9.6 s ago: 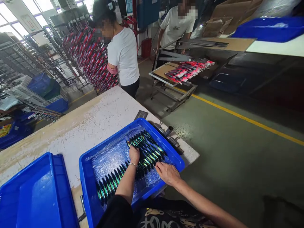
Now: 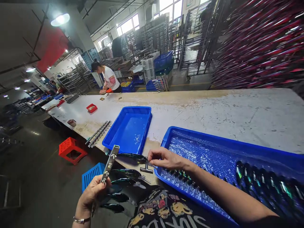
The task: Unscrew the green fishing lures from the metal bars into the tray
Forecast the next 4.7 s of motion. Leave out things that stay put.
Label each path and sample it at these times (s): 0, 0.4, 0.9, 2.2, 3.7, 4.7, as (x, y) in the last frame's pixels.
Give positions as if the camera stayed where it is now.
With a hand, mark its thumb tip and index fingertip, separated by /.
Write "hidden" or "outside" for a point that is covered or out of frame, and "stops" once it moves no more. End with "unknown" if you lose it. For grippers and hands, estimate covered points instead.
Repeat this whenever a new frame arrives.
metal bar with screw clamps: (105, 175) (105, 164) (104, 162) (105, 164) (102, 154) (98, 171)
green fishing lure: (134, 158) (131, 149) (129, 146) (130, 143) (116, 123) (110, 129)
green fishing lure: (127, 173) (125, 162) (124, 160) (125, 159) (117, 138) (113, 144)
green fishing lure: (123, 182) (122, 171) (122, 167) (124, 170) (119, 150) (114, 156)
green fishing lure: (118, 198) (116, 184) (118, 181) (119, 184) (120, 167) (117, 176)
green fishing lure: (113, 208) (113, 193) (114, 190) (116, 194) (122, 179) (120, 194)
left hand: (105, 182)/(108, 186) (104, 167)/(109, 172) (104, 166)/(108, 169) (105, 165)/(109, 169) (101, 150)/(106, 153) (96, 158)/(101, 160)
right hand: (149, 164)/(150, 164) (144, 156)/(147, 155) (139, 160)/(140, 160) (138, 177)/(138, 174) (137, 171)/(139, 171) (139, 196)/(136, 196)

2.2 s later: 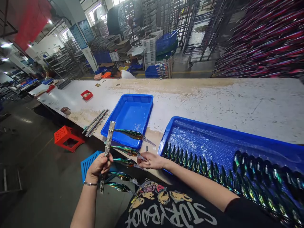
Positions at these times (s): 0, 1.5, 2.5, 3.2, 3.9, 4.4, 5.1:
metal bar with screw clamps: (106, 156) (102, 147) (99, 164) (78, 135) (98, 117) (112, 112) (116, 113)
T-handle socket wrench: (147, 150) (147, 150) (147, 150) (147, 150) (147, 151) (136, 129) (119, 114)
green fishing lure: (132, 134) (116, 112) (110, 119) (93, 118) (118, 100) (125, 96) (128, 100)
green fishing lure: (128, 151) (119, 129) (113, 135) (89, 128) (113, 110) (122, 104) (125, 108)
green fishing lure: (126, 162) (121, 142) (115, 148) (86, 136) (110, 116) (120, 110) hidden
green fishing lure: (122, 176) (122, 159) (120, 168) (80, 146) (105, 125) (117, 116) (118, 118)
green fishing lure: (119, 187) (126, 172) (124, 186) (77, 152) (102, 130) (115, 120) hidden
left hand: (106, 159)/(111, 161) (101, 143)/(106, 146) (96, 151)/(101, 153) (81, 139)/(81, 141) (102, 114)/(103, 115) (115, 111)/(115, 114) (116, 115)/(120, 118)
right hand: (141, 168)/(141, 166) (140, 162)/(141, 162) (142, 185)/(139, 185) (134, 132)/(134, 134) (149, 154)/(147, 152) (134, 127)/(134, 130) (122, 112)/(119, 113)

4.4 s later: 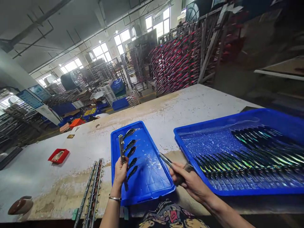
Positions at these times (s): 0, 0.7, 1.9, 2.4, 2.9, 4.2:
metal bar with screw clamps: (123, 161) (128, 160) (131, 153) (129, 154) (131, 154) (127, 159)
T-handle socket wrench: (174, 167) (141, 158) (141, 148) (143, 150) (136, 158) (144, 169)
green fishing lure: (129, 133) (134, 137) (137, 135) (135, 136) (138, 134) (129, 132)
left hand: (128, 158)/(127, 162) (132, 163)/(134, 164) (133, 159)/(134, 163) (132, 158)/(132, 162) (133, 158)/(134, 162) (127, 157)/(132, 159)
right hand: (171, 165)/(170, 170) (143, 153)/(139, 156) (142, 143)/(141, 147) (142, 150)/(141, 149) (140, 162)/(136, 160) (144, 164)/(147, 169)

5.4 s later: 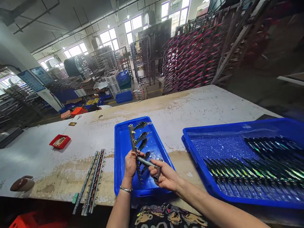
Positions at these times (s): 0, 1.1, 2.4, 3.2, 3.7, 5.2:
metal bar with screw clamps: (135, 154) (132, 156) (129, 151) (127, 148) (133, 148) (149, 146)
T-handle socket wrench: (150, 165) (152, 174) (149, 181) (149, 176) (191, 170) (192, 181)
green fishing lure: (141, 125) (134, 124) (129, 119) (126, 118) (142, 118) (183, 140)
green fishing lure: (142, 136) (137, 135) (133, 130) (131, 129) (143, 129) hidden
green fishing lure: (143, 144) (139, 143) (136, 138) (135, 136) (144, 137) (163, 159)
green fishing lure: (146, 156) (144, 161) (145, 165) (145, 165) hidden hidden
green fishing lure: (145, 168) (147, 168) hidden hidden hidden (137, 189)
left hand: (134, 152)/(139, 153) (128, 148)/(134, 150) (124, 142)/(130, 144) (122, 141)/(128, 143) (129, 137)/(135, 142) (148, 146)/(151, 155)
right hand: (149, 160)/(147, 164) (151, 174)/(149, 175) (151, 184)/(148, 181) (148, 180)/(146, 178) (188, 178)/(185, 171) (155, 146)/(156, 148)

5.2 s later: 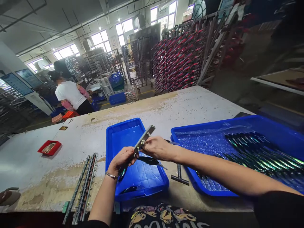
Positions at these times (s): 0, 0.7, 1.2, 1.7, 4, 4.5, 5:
metal bar with screw clamps: (136, 149) (126, 161) (78, 181) (87, 181) hidden hidden hidden
green fishing lure: (167, 142) (161, 185) (155, 180) (167, 201) outside outside outside
green fishing lure: hidden hidden (123, 177) (123, 177) hidden (224, 135) hidden
green fishing lure: (129, 190) (129, 190) (129, 190) (129, 190) hidden (232, 143) (230, 142)
left hand: (134, 149)/(139, 158) (123, 159)/(131, 169) (82, 176)/(80, 181) (100, 165)/(100, 163) unknown
right hand: (142, 149)/(144, 150) (132, 174)/(132, 175) (139, 174)/(143, 177) (154, 190)/(156, 191) outside outside outside

